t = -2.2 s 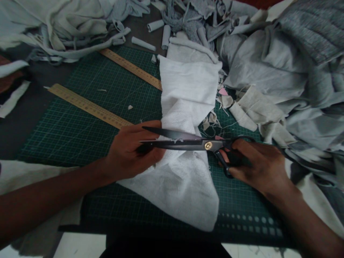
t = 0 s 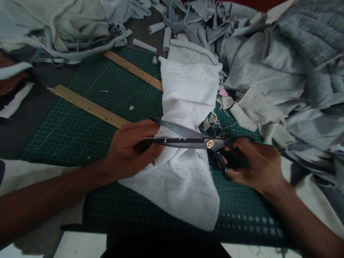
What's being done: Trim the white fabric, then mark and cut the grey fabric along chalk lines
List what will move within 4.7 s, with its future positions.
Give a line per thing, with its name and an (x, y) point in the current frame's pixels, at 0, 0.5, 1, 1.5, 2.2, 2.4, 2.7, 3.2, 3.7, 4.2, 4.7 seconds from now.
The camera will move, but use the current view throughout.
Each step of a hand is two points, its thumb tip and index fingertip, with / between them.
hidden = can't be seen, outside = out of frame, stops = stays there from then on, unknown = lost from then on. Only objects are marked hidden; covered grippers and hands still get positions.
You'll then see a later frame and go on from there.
right hand: (228, 154)/(228, 153) (227, 154)/(226, 154) (228, 152)/(227, 154) (228, 155)/(226, 154) (230, 153)/(227, 155) (226, 155)/(224, 152) (224, 154)/(226, 155) (229, 152)/(225, 153) (226, 162)/(224, 155) (223, 155)/(226, 157) (226, 159)/(223, 154)

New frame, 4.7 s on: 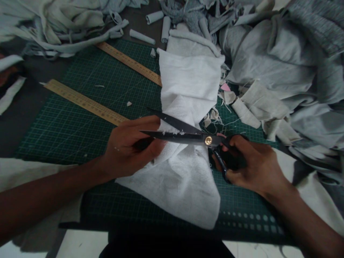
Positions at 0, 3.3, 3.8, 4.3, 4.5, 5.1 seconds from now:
black tailor's scissors: (208, 140) (208, 142) (207, 143) (208, 141) (208, 140) (267, 95)
white fabric piece: (183, 148) hidden (183, 150) (183, 146) (183, 146) (182, 139)
right hand: (228, 157)/(224, 152) (225, 155)/(224, 157) (225, 159)/(223, 154) (227, 153)/(225, 157) (228, 154)/(224, 157) (240, 132)/(250, 131)

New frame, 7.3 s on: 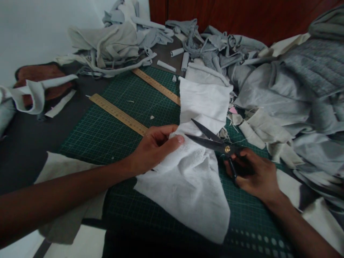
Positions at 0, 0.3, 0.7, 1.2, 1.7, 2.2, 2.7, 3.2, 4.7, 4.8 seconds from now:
black tailor's scissors: (227, 149) (232, 147) (237, 149) (255, 158) (255, 154) (253, 153) (250, 154) (246, 156) (248, 153) (248, 152)
left hand: (190, 141)/(181, 148) (193, 143)/(175, 155) (190, 137)/(168, 157) (189, 150)/(158, 162) (188, 151)/(159, 163) (190, 152)/(164, 163) (191, 153)/(172, 164) (190, 153)/(171, 164) (188, 149)/(165, 158) (188, 148)/(165, 157)
right hand: (230, 164)/(235, 162) (229, 163)/(234, 161) (233, 163)/(238, 160) (250, 161)/(261, 166) (257, 158)/(269, 165) (262, 157)/(267, 165) (258, 159)/(265, 166) (252, 157)/(260, 164) (258, 160)/(262, 165) (255, 159)/(261, 165)

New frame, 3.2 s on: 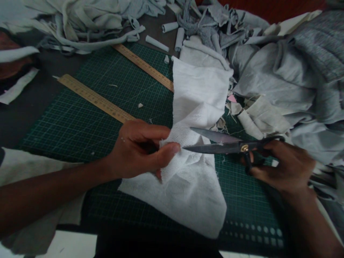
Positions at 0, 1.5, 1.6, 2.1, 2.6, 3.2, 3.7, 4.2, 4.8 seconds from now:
black tailor's scissors: (245, 148) (246, 145) (246, 144) (244, 145) (241, 147) (241, 148) (242, 146) (241, 141) (252, 146)
white fabric piece: (190, 143) (192, 149) (192, 148) (190, 147) (190, 150) (190, 151) (190, 149) stops
left hand: (184, 147)/(160, 160) (181, 143)/(153, 154) (181, 141)/(153, 152) (180, 138)/(161, 153) (178, 140)/(168, 154) (178, 143)/(166, 157) (179, 140)/(169, 152) unknown
right hand: (251, 149)/(258, 156) (257, 152)/(260, 158) (253, 152)/(260, 157) (252, 153)/(256, 157) (247, 151)/(254, 157) (247, 152)/(254, 159) (250, 154)/(256, 160) (246, 155)/(251, 157) (259, 152)/(263, 158)

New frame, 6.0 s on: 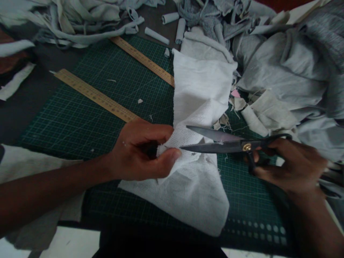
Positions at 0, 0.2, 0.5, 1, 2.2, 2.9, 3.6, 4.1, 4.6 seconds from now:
black tailor's scissors: (247, 147) (245, 145) (241, 144) (237, 144) (259, 135) (241, 145) (238, 144) (242, 144) (241, 145)
white fabric piece: (192, 140) (192, 139) (191, 147) (191, 146) (192, 142) (193, 149) stops
left hand: (183, 153)/(156, 161) (183, 149)/(153, 157) (184, 146)/(159, 155) (181, 138)/(175, 151) (178, 143)/(161, 159) (179, 148)/(160, 159) (182, 151)/(158, 160) (178, 145)/(155, 159) (174, 147)/(151, 161)
right hand: (256, 150)/(262, 156) (255, 150)/(259, 156) (252, 152)/(254, 154) (244, 153)/(248, 155) (254, 154)/(260, 150) (255, 156)/(253, 154) stops

